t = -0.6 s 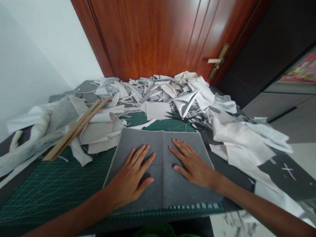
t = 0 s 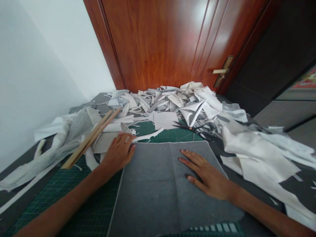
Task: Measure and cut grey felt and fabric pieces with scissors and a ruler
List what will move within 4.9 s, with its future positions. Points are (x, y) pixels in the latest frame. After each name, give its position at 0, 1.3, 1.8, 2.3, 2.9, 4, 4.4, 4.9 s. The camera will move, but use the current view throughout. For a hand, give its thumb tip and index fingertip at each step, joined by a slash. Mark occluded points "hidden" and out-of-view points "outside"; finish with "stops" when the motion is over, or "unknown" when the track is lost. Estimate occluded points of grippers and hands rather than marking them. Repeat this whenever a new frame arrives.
wooden ruler: (88, 139) hidden (148, 136) (162, 162) (168, 158) hidden (166, 159) (165, 159)
wooden ruler: (97, 136) (97, 136) (97, 136) (97, 136) (97, 136) (96, 140) (134, 111) (204, 139)
white fabric strip: (91, 159) (91, 159) (91, 159) (91, 159) (91, 159) (91, 159) (114, 145) (109, 149)
right hand: (188, 178)/(179, 160) (205, 132)/(202, 132) (206, 133)/(202, 132) (207, 133)/(203, 133) (206, 134)/(203, 133) (95, 139)/(91, 139) (133, 117)/(126, 104) (193, 141)/(183, 130)

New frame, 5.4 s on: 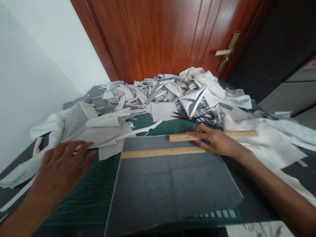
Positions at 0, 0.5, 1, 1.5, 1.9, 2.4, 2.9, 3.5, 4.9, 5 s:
wooden ruler: (164, 152) (164, 151) (134, 157) (128, 158) (128, 158) (125, 161) (125, 159) (125, 159) (122, 161) (122, 160)
wooden ruler: (215, 136) (212, 138) (211, 141) (213, 147) (211, 148) (211, 149) (210, 149) stops
white fabric strip: (77, 149) (64, 175) stops
left hand: (95, 154)/(96, 147) (170, 153)/(177, 149) (139, 157)/(147, 152) (133, 159)/(143, 154) (132, 159)/(143, 154) (155, 159)/(161, 157) (166, 157)/(168, 158) (168, 158)/(174, 157) (167, 163)/(176, 158) (164, 165)/(175, 157)
right hand: (197, 142)/(186, 133) (193, 143)/(185, 135) (196, 147)/(188, 140) (201, 154)/(192, 146) (197, 154)/(187, 149) (196, 154)/(187, 148) (195, 154)/(187, 148) (191, 156)/(182, 155) (125, 127)/(125, 129) (126, 127)/(125, 129)

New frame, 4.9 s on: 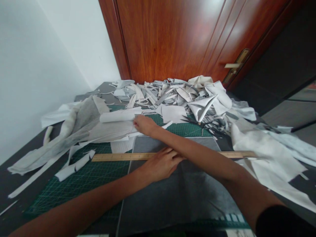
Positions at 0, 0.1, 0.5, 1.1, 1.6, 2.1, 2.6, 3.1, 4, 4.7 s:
small pink tailor's chalk: hidden hidden (153, 127) (157, 133) (133, 152) (132, 153) (135, 153) (140, 153) (147, 152) (152, 151)
left hand: (177, 164)/(186, 160) (174, 165)/(185, 158) (186, 172)/(184, 156) (194, 176)/(186, 155) (201, 183)/(185, 160) (200, 182)/(185, 160) (199, 181)/(185, 160) unknown
right hand: (137, 125)/(135, 126) (137, 125)/(136, 126) (154, 126)/(152, 128) (156, 134)/(154, 134) (135, 150)/(134, 153) (135, 152)/(135, 155) (138, 153)/(137, 155) (144, 152)/(142, 155) (150, 152)/(148, 153) (157, 151)/(153, 152)

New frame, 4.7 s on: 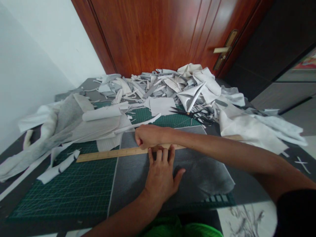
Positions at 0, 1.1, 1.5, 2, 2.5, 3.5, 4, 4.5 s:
small pink tailor's chalk: (139, 145) (151, 144) (152, 143) (158, 143) (164, 142) (176, 142) (184, 140) (192, 140)
right hand: (144, 145)/(141, 147) (153, 145)/(151, 145) (154, 145)/(153, 145) (162, 144)/(158, 144) (167, 144)/(164, 144) (177, 145)/(175, 144) (186, 141)/(183, 143) (194, 140)/(192, 142)

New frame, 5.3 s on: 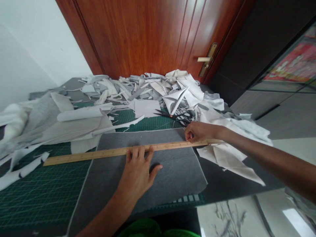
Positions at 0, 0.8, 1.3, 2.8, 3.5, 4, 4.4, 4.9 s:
grey felt sheet: (143, 170) (143, 170) (143, 170) (143, 170) (139, 171) (119, 167) (114, 168) (116, 167)
wooden ruler: (96, 155) (95, 155) (94, 163) (97, 125) stops
wooden ruler: (183, 144) (183, 144) (183, 144) (181, 118) (185, 110) stops
black scissors: (174, 117) (174, 117) (174, 117) (174, 117) (178, 118) (176, 117) (176, 119) (197, 127)
small pink tailor's chalk: (189, 140) (183, 129) (154, 115) stops
left hand: (159, 164)/(153, 148) (141, 155)/(146, 146) (133, 169)/(137, 166) (145, 146)/(145, 131) (143, 149)/(142, 135) (121, 150)/(129, 136) (128, 135)/(133, 130) (163, 135)/(161, 132)
right hand: (191, 140)/(189, 143) (185, 129)/(183, 130) (157, 117)/(155, 115) (186, 122)/(184, 122) (190, 116)/(187, 114) (186, 117)/(185, 113) (182, 122)/(183, 117) (215, 131)/(210, 129)

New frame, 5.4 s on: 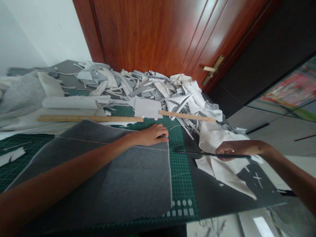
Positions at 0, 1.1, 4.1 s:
black scissors: (207, 154) (188, 150) (184, 153)
right hand: (219, 160)/(224, 161) (199, 161)/(206, 154) (199, 164)/(205, 158)

